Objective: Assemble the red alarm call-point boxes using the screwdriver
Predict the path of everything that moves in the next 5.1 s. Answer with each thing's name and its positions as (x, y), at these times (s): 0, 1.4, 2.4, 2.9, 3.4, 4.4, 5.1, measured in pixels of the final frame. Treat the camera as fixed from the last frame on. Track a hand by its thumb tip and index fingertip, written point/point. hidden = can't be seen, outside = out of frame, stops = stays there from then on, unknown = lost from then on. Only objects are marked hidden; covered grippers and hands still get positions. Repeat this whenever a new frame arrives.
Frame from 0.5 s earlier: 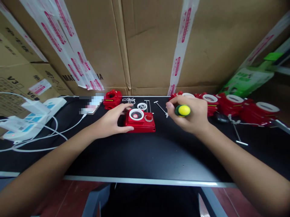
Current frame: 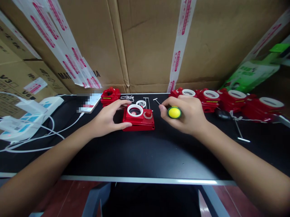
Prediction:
red call-point cover with button: (139, 116) (139, 145) (141, 149) stops
white threaded ring: (135, 110) (138, 142) (135, 146) stops
green and yellow screwdriver: (173, 112) (160, 112) (159, 116) stops
black round buzzer with red label: (135, 113) (135, 113) (135, 113) (135, 113) (135, 113) (135, 113) (129, 116)
grey mesh disc: hidden (135, 113) (135, 113) (135, 113) (132, 107) (130, 105) hidden
left hand: (132, 124)/(131, 104) (127, 157)/(144, 127) (130, 121)/(135, 109) (133, 118)/(135, 115) (130, 112)/(130, 107) (129, 108)/(129, 107) (138, 120)/(138, 118)
right hand: (161, 108)/(163, 110) (156, 115)/(161, 109) (158, 117)/(162, 114) (157, 117)/(162, 115) stops

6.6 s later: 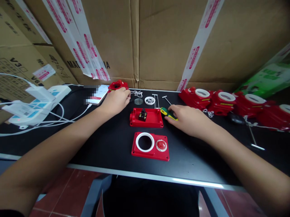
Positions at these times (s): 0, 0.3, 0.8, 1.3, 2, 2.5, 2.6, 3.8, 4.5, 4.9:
red call-point cover with button: (150, 146) (150, 146) (152, 146) (159, 142) stops
white threaded ring: (145, 142) (145, 142) (145, 142) (155, 139) stops
left hand: (129, 98)/(129, 98) (129, 98)/(130, 99) (139, 157)/(150, 136) (153, 151)/(153, 137) (158, 155)/(150, 135) (155, 153)/(152, 134) stops
right hand: (167, 117)/(170, 113) (168, 116)/(172, 114) (158, 129)/(166, 124) (153, 149)/(162, 133) (151, 149)/(161, 133) (148, 146)/(165, 137) (149, 144)/(164, 138) (153, 150)/(163, 139) (150, 145)/(165, 137) (152, 147)/(163, 136)

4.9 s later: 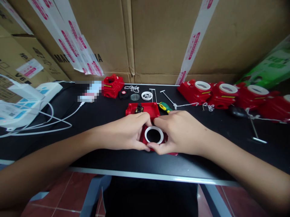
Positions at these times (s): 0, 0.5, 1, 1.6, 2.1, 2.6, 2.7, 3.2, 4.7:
red call-point cover with button: (158, 140) (158, 144) (159, 143) (159, 141) (158, 134) stops
left hand: (152, 151)/(148, 132) (150, 153)/(147, 135) (148, 150)/(151, 133) (151, 149)/(147, 134) (154, 144)/(149, 127) (154, 145)/(149, 127) (154, 145)/(149, 127) (153, 143)/(148, 128) (151, 145)/(148, 127)
right hand: (149, 145)/(161, 133) (153, 149)/(158, 135) (147, 147)/(164, 137) (156, 145)/(159, 134) (150, 139)/(168, 133) (150, 139)/(165, 133) (149, 140)/(165, 134) (148, 139)/(164, 127) (157, 138)/(166, 130)

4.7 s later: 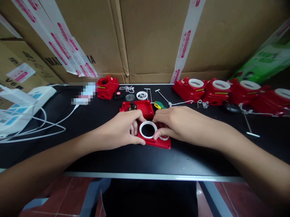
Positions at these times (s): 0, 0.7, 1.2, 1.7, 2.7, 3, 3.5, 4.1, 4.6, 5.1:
left hand: (146, 145)/(143, 127) (147, 144)/(149, 122) (147, 143)/(148, 122) (147, 143)/(147, 123) (146, 142)/(143, 121) (147, 143)/(143, 126) (147, 144)/(144, 125) (146, 143)/(142, 122) (147, 145)/(141, 125) (147, 145)/(142, 122)
right hand: (152, 137)/(161, 129) (153, 132)/(160, 128) (155, 128)/(159, 128) (156, 123)/(160, 126) (157, 123)/(160, 126) (151, 136)/(161, 127) (151, 137)/(163, 128) (160, 132)/(163, 129) (156, 123)/(162, 128) (153, 137)/(160, 130)

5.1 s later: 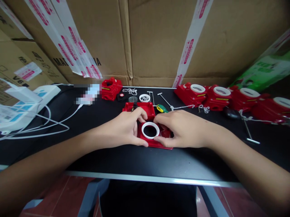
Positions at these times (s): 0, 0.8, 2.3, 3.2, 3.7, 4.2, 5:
red call-point cover with button: (155, 134) (156, 135) (156, 135) (156, 135) (154, 133) (140, 105) (133, 112)
red call-point base: (139, 110) (139, 110) (139, 110) (139, 110) (139, 110) (139, 110) (135, 121)
white threaded ring: (150, 130) (151, 131) (151, 130) (152, 128) (157, 125) (169, 114) (172, 96)
left hand: (150, 147)/(144, 125) (149, 147)/(146, 127) (150, 146)/(142, 129) (149, 144)/(135, 135) (148, 144)/(136, 130) (133, 111)/(122, 102) (128, 123)/(128, 106)
right hand: (155, 139)/(162, 133) (158, 126)/(164, 131) (154, 140)/(162, 132) (152, 138)/(151, 121) (155, 135)/(156, 119) (158, 126)/(163, 101) (166, 103)/(172, 93)

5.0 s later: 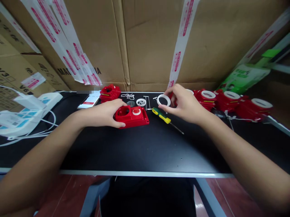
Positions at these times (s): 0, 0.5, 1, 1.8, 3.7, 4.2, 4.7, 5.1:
red call-point cover with button: (131, 115) (122, 122) (125, 122) (125, 122) (111, 118) (94, 116) (95, 112) (100, 112)
red call-point base: (133, 124) (121, 131) (124, 131) (125, 131) (109, 127) (92, 127) (92, 122) (97, 122)
white threaded ring: (164, 101) (143, 97) (142, 101) (142, 101) (139, 109) stops
left hand: (126, 125)/(127, 110) (113, 132)/(116, 120) (115, 131)/(121, 118) (116, 131)/(121, 118) unknown
right hand: (159, 106)/(164, 98) (143, 100)/(143, 94) (140, 106)/(141, 98) (142, 104)/(140, 96) (120, 127)/(117, 111) (102, 127)/(95, 110) (102, 128)/(99, 110) (167, 102)/(164, 96)

